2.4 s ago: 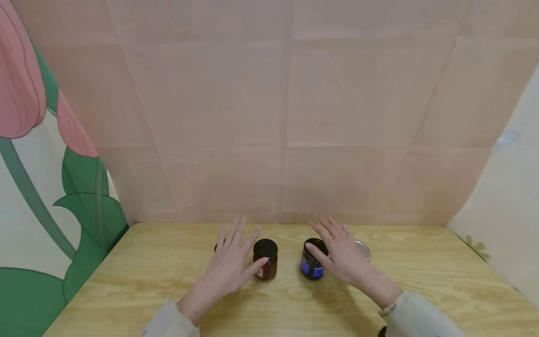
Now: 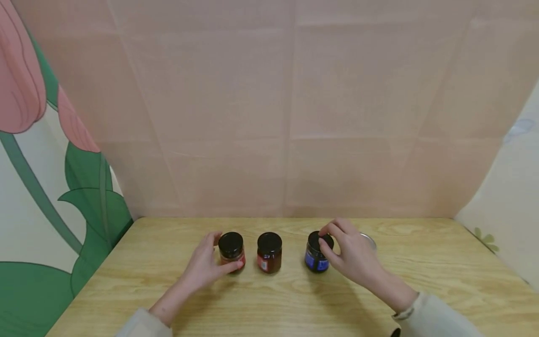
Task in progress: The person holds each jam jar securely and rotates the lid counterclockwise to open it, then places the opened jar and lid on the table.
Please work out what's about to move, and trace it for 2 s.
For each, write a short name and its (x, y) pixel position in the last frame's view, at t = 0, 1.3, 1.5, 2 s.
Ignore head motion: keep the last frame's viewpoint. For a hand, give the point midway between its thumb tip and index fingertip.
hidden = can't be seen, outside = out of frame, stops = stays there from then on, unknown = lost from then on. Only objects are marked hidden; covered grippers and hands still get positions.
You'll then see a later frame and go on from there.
left hand: (242, 248) (247, 257) stops

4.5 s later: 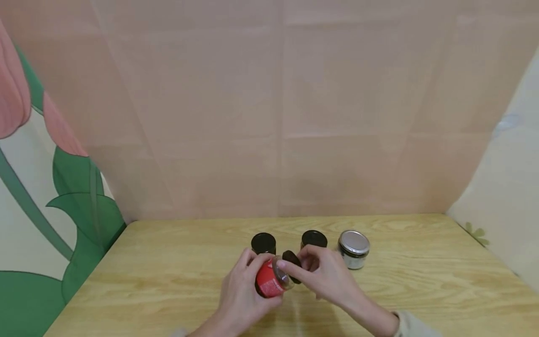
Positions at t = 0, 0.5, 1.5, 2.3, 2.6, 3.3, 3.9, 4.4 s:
glass jam jar with red label: (273, 278) (274, 281) (277, 287) (278, 288) (277, 285) (281, 288) (281, 291) (279, 293)
left hand: (289, 277) (289, 282) (291, 289) (292, 293) (292, 288) (297, 289) (300, 292) (300, 299)

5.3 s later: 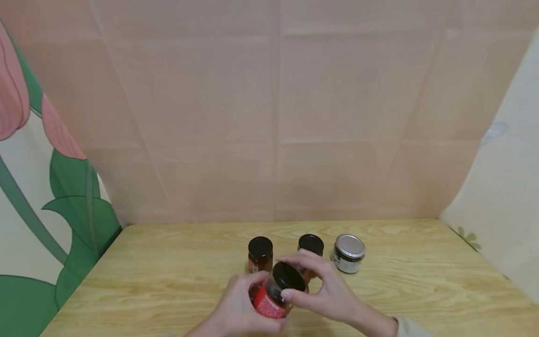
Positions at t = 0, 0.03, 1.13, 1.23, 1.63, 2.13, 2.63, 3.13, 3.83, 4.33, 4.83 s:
glass jam jar with red label: (274, 298) (274, 298) (270, 289) (270, 288) (268, 288) (268, 288) (271, 289) (272, 289) (269, 286) (268, 287) (267, 281)
black lid of red-label jar: (288, 277) (288, 277) (289, 275) (289, 275) (287, 273) (287, 274) (291, 276) (290, 276) (286, 271) (286, 271) (291, 264)
left hand: (295, 306) (296, 305) (284, 290) (284, 290) (284, 292) (284, 292) (286, 291) (285, 291) (283, 290) stops
right hand: (291, 279) (291, 279) (297, 275) (297, 274) (294, 275) (295, 274) (297, 268) (297, 273) (293, 272) (293, 273) (297, 266)

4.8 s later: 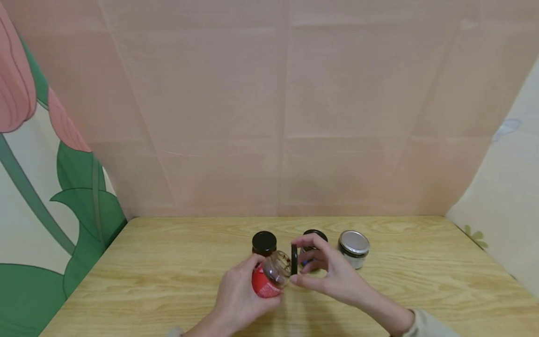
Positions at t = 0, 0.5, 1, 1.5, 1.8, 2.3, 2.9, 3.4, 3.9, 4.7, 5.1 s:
glass jam jar with red label: (270, 276) (265, 272) (252, 263) (243, 256) (239, 252) (234, 249) (233, 245) (228, 247) (226, 248) stops
black lid of red-label jar: (294, 259) (296, 259) (288, 268) (279, 278) (275, 284) (268, 288) (255, 290) (242, 293) (231, 297) (224, 301) (224, 302)
left hand: (284, 281) (281, 275) (270, 267) (258, 258) (256, 256) (250, 254) (247, 250) (242, 250) stops
right hand: (301, 261) (302, 257) (295, 268) (286, 279) (282, 286) (274, 293) (261, 293) (249, 297) (240, 302) (235, 307) (233, 307)

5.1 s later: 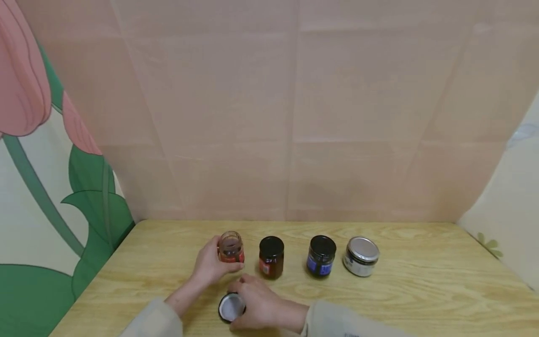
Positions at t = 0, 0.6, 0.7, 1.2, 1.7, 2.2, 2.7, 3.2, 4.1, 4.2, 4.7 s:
black lid of red-label jar: (232, 308) (243, 310) stops
dark jam jar with pink label: (271, 263) (271, 263) (271, 263) (271, 263) (271, 263) (271, 263) (272, 260) (272, 262) (278, 262) (280, 264) (283, 267)
black lid of pink-label jar: (271, 246) (271, 246) (271, 246) (271, 246) (271, 246) (271, 246) (271, 246) (271, 246) (285, 249) (287, 252) (296, 256)
left hand: (245, 253) (241, 241) (243, 240) (258, 237) (275, 238) (283, 249) (282, 258) (284, 261) (292, 266) (293, 269) (294, 276)
right hand: (240, 313) (268, 295) (271, 293) (290, 280) (305, 272) (312, 266) (314, 265) (314, 264) (305, 252) (304, 251) (301, 257)

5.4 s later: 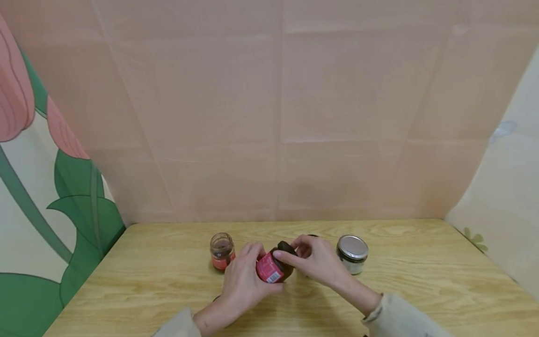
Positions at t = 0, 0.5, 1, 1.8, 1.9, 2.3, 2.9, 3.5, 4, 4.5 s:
dark jam jar with pink label: (273, 268) (272, 268) (271, 269) (267, 269) (267, 269) (267, 270) (269, 269) (267, 270) (266, 264) (266, 259)
right hand: (293, 255) (292, 257) (289, 255) (286, 257) (285, 256) (286, 258) (283, 248) (284, 254) (287, 247) (296, 252)

